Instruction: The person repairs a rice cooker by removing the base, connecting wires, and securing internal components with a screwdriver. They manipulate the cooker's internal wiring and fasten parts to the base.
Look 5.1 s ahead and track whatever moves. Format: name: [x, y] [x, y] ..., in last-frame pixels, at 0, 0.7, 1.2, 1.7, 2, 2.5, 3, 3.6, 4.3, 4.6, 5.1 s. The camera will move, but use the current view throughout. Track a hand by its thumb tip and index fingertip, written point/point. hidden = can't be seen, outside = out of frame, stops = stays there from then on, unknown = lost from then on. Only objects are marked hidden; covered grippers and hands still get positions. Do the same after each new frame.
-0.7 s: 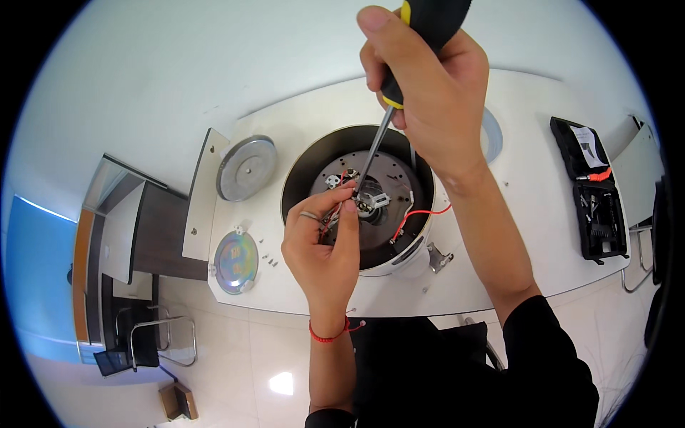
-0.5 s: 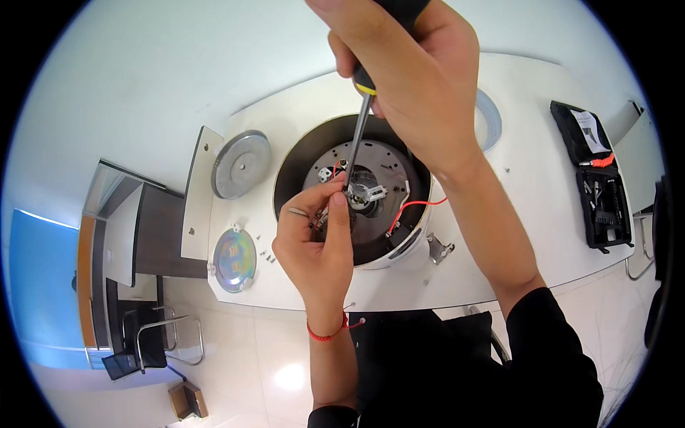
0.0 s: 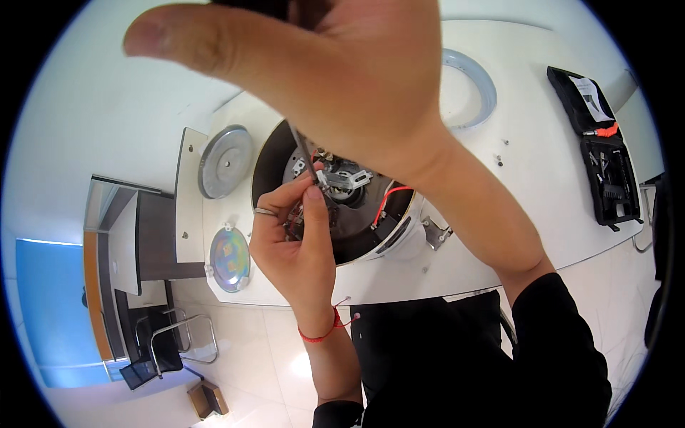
black and yellow screwdriver: [301, 144] hidden hidden [289, 159] [286, 151] [283, 145] [286, 141] [288, 134] [291, 127] [291, 121] [281, 102]
metal switch lever assembly with wires: [326, 185] [322, 185] [322, 187] [321, 191] [321, 189] [321, 188] [319, 186] [323, 176] stops
left hand: [310, 188]/[306, 182] [310, 191]/[296, 170] [315, 186]/[306, 168] [322, 189]/[306, 173] [328, 187]/[311, 169] [331, 188]/[313, 168] [327, 182]/[311, 163] [327, 178]/[313, 157] [326, 175]/[318, 155] stops
right hand: outside/[244, 32] [143, 19]/[229, 33] unknown

